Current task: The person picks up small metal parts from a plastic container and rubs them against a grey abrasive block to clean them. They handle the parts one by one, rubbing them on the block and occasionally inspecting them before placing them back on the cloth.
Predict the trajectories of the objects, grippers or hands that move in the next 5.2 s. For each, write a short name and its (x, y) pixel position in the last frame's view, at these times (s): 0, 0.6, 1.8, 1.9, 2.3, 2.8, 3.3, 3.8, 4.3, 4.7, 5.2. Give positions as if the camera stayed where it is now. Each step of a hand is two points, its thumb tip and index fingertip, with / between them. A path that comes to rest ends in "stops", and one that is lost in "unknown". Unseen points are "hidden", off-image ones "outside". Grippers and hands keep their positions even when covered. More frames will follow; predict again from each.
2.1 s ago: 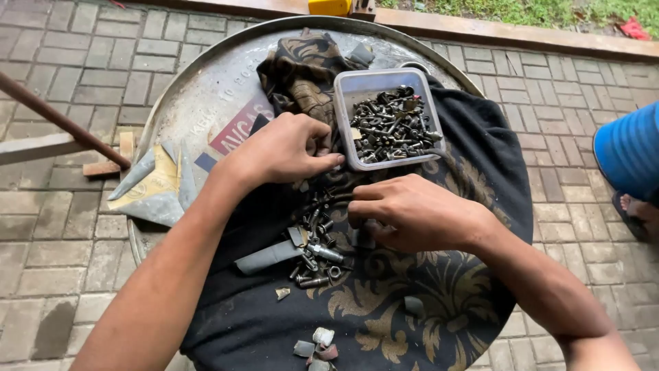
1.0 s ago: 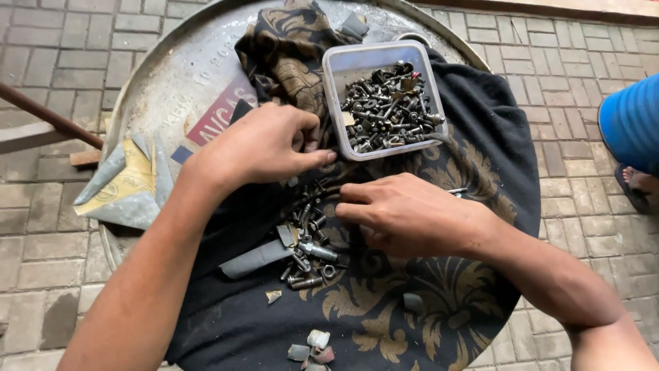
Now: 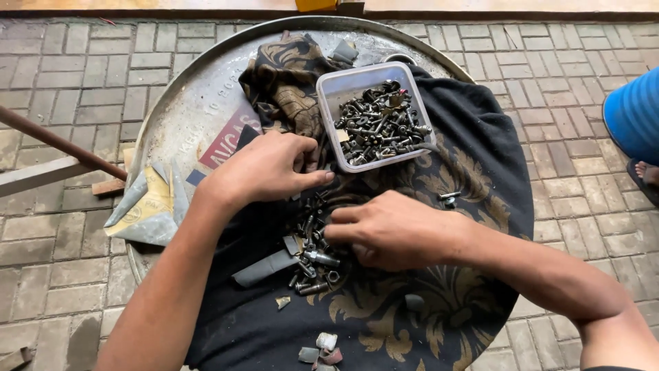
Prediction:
small metal screw: hidden hidden (355, 188) (358, 181) (380, 168) (387, 178) (355, 183) hidden hidden hidden hidden
left hand: (326, 179)/(306, 175) (326, 181)/(304, 176) (332, 186)/(324, 164) (343, 196)/(347, 156) (375, 173)/(377, 165) (385, 178)/(383, 177) (344, 190)/(323, 171) (326, 202)/(303, 190) (324, 203)/(303, 192) (330, 180)/(301, 189) (337, 182)/(305, 186)
right hand: (364, 246)/(336, 241) (366, 222)/(346, 214) (359, 189)/(350, 182) (365, 178)/(358, 163) (381, 166)/(392, 135) (383, 166)/(375, 164) (364, 188)/(364, 175) (368, 237)/(362, 221) (365, 230)/(359, 213) (351, 245)/(347, 231) (405, 201)/(398, 193)

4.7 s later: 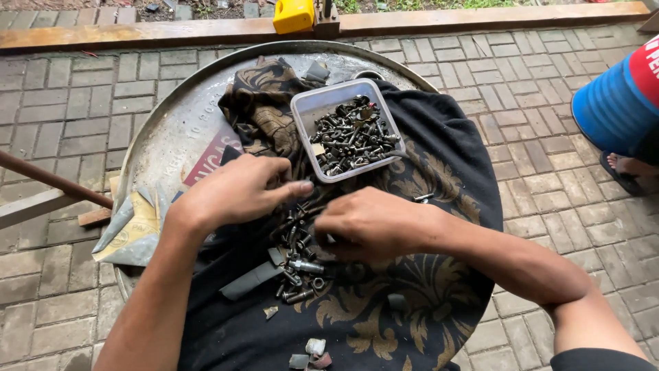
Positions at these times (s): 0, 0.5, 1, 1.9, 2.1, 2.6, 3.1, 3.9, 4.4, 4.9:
left hand: (308, 191)/(281, 201) (313, 192)/(285, 198) (325, 211)/(302, 208) (369, 214)/(368, 201) (370, 208)/(375, 205) (375, 212)/(375, 202) (376, 209)/(375, 198) (329, 223)/(325, 207) (327, 223)/(308, 211) (329, 223)/(307, 209)
right hand: (332, 250)/(327, 237) (380, 205)/(372, 199) (374, 215)/(364, 204) (375, 206)/(378, 207) (383, 201)/(389, 201) (381, 217)/(394, 201) (381, 215)/(396, 200) (354, 231)/(346, 229) (348, 227)/(342, 232) (351, 227)/(355, 223)

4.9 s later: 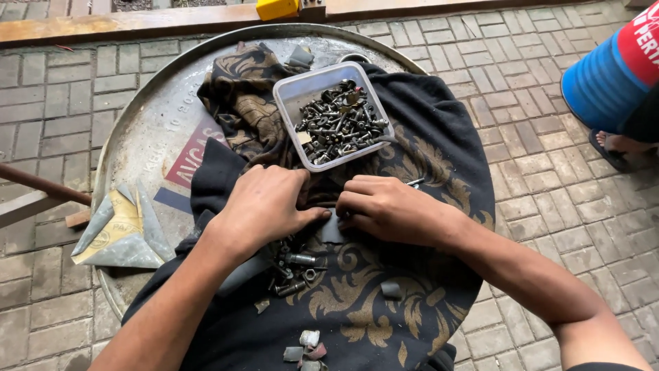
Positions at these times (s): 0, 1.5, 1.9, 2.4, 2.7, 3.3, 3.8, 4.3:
left hand: (320, 213)/(296, 200) (311, 204)/(291, 199) (313, 206)/(292, 200) (319, 201)/(295, 189) (311, 203)/(288, 199) stops
right hand: (342, 217)/(345, 212) (331, 228)/(327, 221) (326, 223)/(321, 211) (332, 235)/(329, 221) (332, 222)/(328, 212) (334, 226)/(330, 220) (333, 225)/(332, 217) (328, 222)/(330, 215)

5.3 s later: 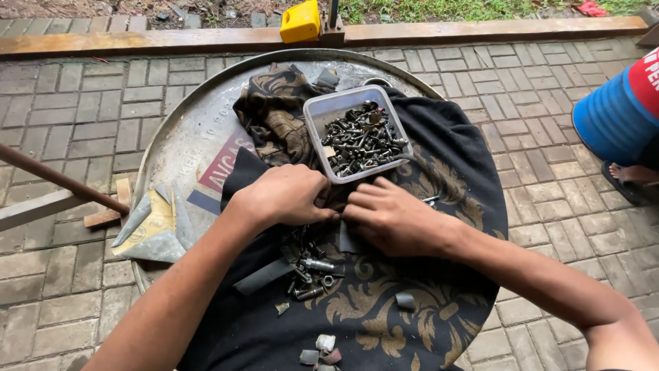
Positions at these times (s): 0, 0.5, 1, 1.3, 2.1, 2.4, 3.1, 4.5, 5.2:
right hand: (356, 227)/(351, 221) (355, 223)/(354, 219) (355, 221)/(353, 221) (351, 232)/(351, 233) (349, 243)/(349, 243) (348, 239)/(348, 240) (348, 240)/(350, 240) (354, 218)/(355, 219) (352, 220)/(357, 219)

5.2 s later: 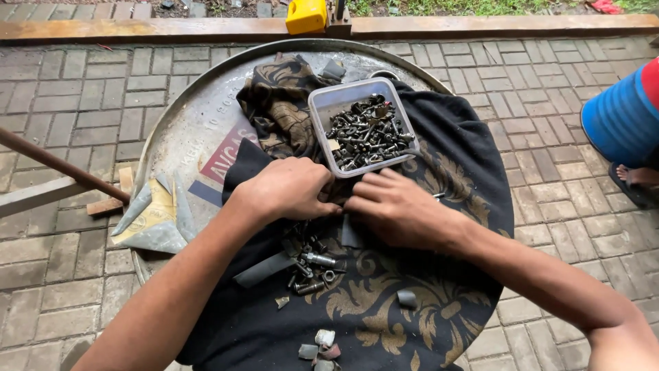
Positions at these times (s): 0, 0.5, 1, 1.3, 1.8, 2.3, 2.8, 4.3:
right hand: (354, 214)/(360, 213) (356, 210)/(360, 211) (354, 211)/(355, 210) (354, 216)/(357, 217) (353, 223)/(356, 221) (354, 224)/(353, 225) (356, 220)/(355, 221) (358, 211)/(356, 211)

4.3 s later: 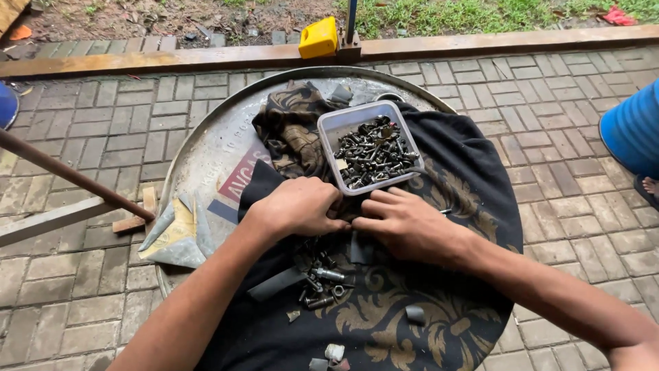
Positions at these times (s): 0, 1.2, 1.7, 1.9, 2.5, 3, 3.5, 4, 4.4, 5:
right hand: (365, 228)/(364, 228) (360, 247)/(356, 247) (360, 249)/(358, 250) (361, 245)/(356, 245) (359, 239)/(362, 239) (357, 247)/(358, 246) (361, 248)/(362, 246) (361, 242)/(362, 242) (363, 243)/(364, 244) (363, 249)/(362, 247)

